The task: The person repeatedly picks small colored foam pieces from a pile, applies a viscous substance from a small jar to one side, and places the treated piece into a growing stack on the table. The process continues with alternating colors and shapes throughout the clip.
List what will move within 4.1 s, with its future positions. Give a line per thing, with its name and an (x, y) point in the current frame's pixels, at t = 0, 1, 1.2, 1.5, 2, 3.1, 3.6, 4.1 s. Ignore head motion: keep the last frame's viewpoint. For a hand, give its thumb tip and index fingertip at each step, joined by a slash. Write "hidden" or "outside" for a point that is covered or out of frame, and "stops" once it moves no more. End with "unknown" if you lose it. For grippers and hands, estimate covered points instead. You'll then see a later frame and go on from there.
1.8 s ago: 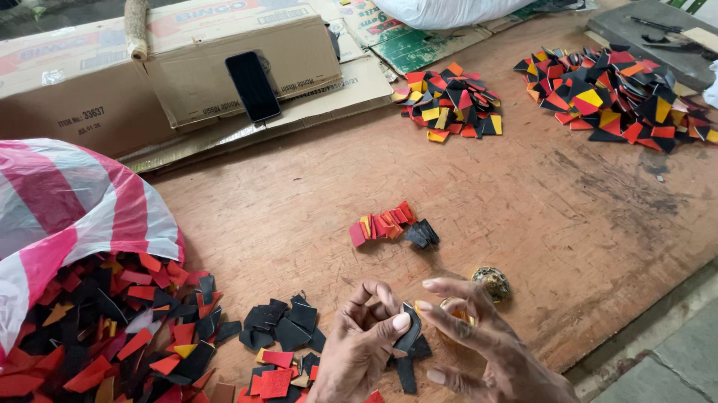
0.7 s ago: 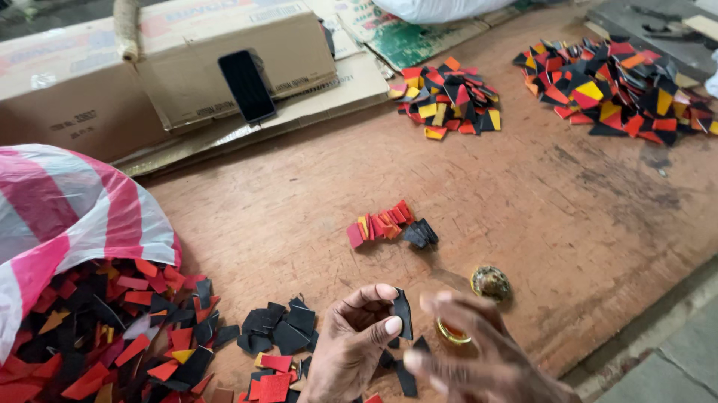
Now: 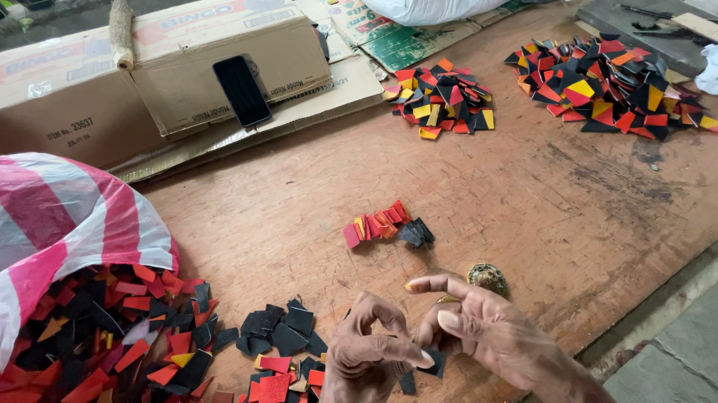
black foam piece: hidden (417, 336) (396, 274) (411, 232) (410, 247) (409, 228) (418, 231) (412, 235)
left hand: (430, 373)/(424, 361) (411, 346)/(416, 332) (391, 289)/(389, 276) (407, 240)/(396, 224) (404, 253)/(404, 242) (406, 234)/(403, 231) (414, 238)/(406, 235) (408, 238)/(400, 235)
right hand: (442, 310)/(416, 287) (430, 339)/(425, 280) (464, 258)/(472, 219) (462, 262)/(466, 226) (445, 233)/(448, 209) (432, 216)/(429, 191) (440, 216)/(439, 196) (434, 222)/(431, 194)

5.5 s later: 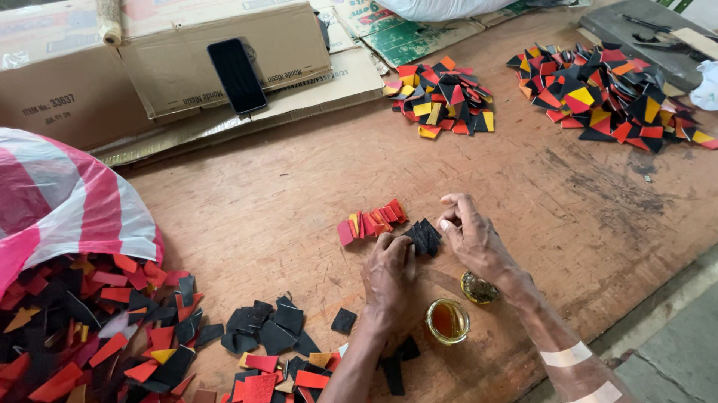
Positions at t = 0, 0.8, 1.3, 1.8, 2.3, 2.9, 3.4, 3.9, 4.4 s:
black squarish foam piece: (343, 321) (345, 322) (347, 322) (371, 315) (381, 317) (404, 327) (397, 325) (409, 339) (395, 323)
left hand: (412, 247)/(411, 241) (377, 266)/(379, 256) (345, 335)/(340, 314) (368, 342)/(373, 319) (383, 327)/(375, 296) (403, 331)/(401, 309) (399, 328)/(406, 316) (401, 329)/(404, 318) (386, 320)/(389, 307)
right hand: (443, 220)/(445, 200) (486, 254)/(484, 217) (473, 360)/(458, 317) (476, 360)/(466, 328) (516, 356)/(525, 304) (440, 393)/(429, 317) outside/(427, 331) (431, 396)/(418, 332) outside/(420, 375)

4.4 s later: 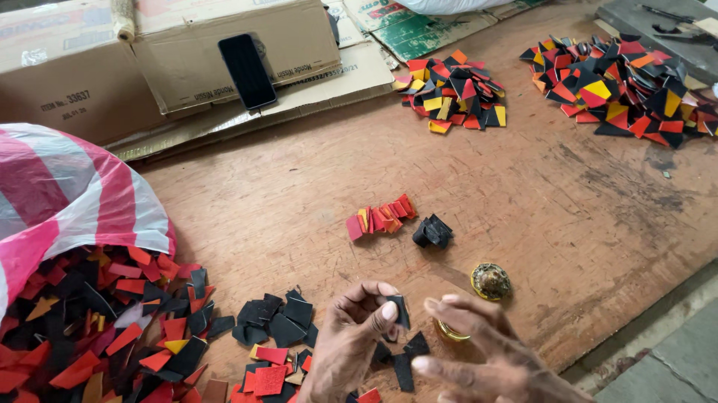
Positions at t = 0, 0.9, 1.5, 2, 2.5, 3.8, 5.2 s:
black squarish foam piece: (399, 311) (417, 237) stops
black foam piece with curved edge: (381, 354) (381, 354) (379, 344) (378, 338) (388, 312) (392, 308) (405, 325)
left hand: (390, 308)/(393, 296) (421, 255)/(418, 244) (374, 356)/(372, 334) (375, 341)/(384, 333) (370, 331)/(382, 320) (407, 325)/(402, 300) (397, 329)/(402, 300)
right hand: (439, 395)/(423, 359) (496, 330)/(486, 295) (483, 354)/(468, 309) (466, 349)/(456, 318) (502, 339)/(499, 307) (455, 331)/(452, 272) (435, 390)/(414, 355)

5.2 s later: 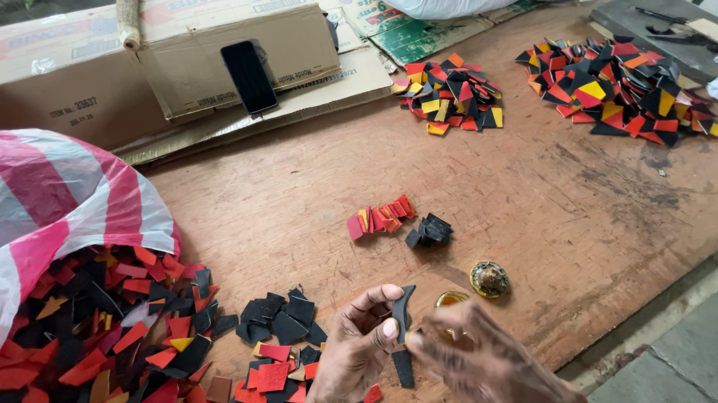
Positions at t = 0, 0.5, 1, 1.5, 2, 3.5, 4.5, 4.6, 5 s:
black foam piece with curved edge: (402, 311) (403, 319) (399, 319) (379, 317) (413, 299) (416, 241) stops
tiny black foam scrap: (390, 328) (390, 328) (390, 328) (390, 328) (390, 328) (390, 328) (359, 285) (357, 286) (348, 290)
left hand: (396, 320)/(400, 292) (396, 328)/(401, 298) (394, 328)/(397, 298) (386, 310)/(384, 287) (397, 324)/(414, 295) (412, 246)/(404, 235) (360, 289)/(355, 286) (342, 300)/(346, 277) (410, 328)/(406, 325)
right hand: (433, 379)/(411, 343) (439, 326)/(416, 285) (434, 336)/(413, 305) (449, 354)/(428, 323) (439, 274)/(426, 242) (437, 214)/(426, 191) (470, 332)/(457, 299) (472, 333)/(457, 299) (470, 334)/(451, 303)

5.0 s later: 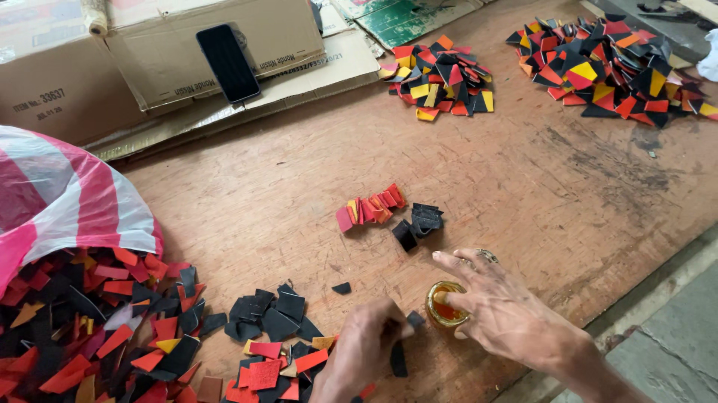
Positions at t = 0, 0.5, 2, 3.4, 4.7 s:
black wedge-shaped foam piece: (414, 321) (396, 296) (398, 290) (410, 236) hidden
left hand: (405, 325)/(402, 322) (390, 300)/(390, 286) (397, 299)/(394, 275) (408, 245)/(402, 228) (402, 381)/(402, 339)
right hand: (467, 330)/(447, 298) (474, 336)/(468, 307) (426, 377)/(408, 357) (479, 278)/(485, 222) (488, 309)/(479, 265)

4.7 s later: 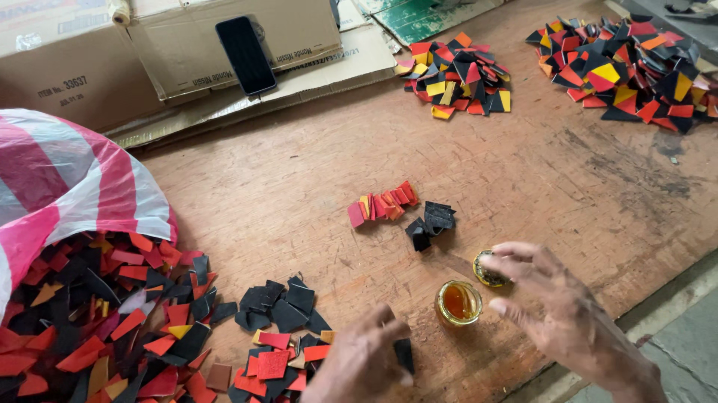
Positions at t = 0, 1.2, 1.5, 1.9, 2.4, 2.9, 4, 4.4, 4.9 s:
long black trapezoid foam piece: (404, 355) (408, 310) (410, 316) (401, 304) (407, 301) (401, 289) (411, 291) (411, 300) (406, 257)
left hand: (406, 377)/(407, 336) (399, 311)/(397, 288) (401, 314)/(400, 291) (394, 308)/(390, 282) (392, 293)/(388, 287) (385, 286)/(382, 286) (403, 299)/(410, 287) (402, 303)/(408, 292) (396, 259)/(401, 253)
right hand: (494, 309)/(486, 264) (446, 363)/(429, 311) (437, 346)/(421, 297) (436, 379)/(410, 354) (452, 295)/(458, 228) (466, 291)/(472, 226) (445, 318)/(419, 289) (439, 312)/(416, 281) (499, 300)/(486, 275)

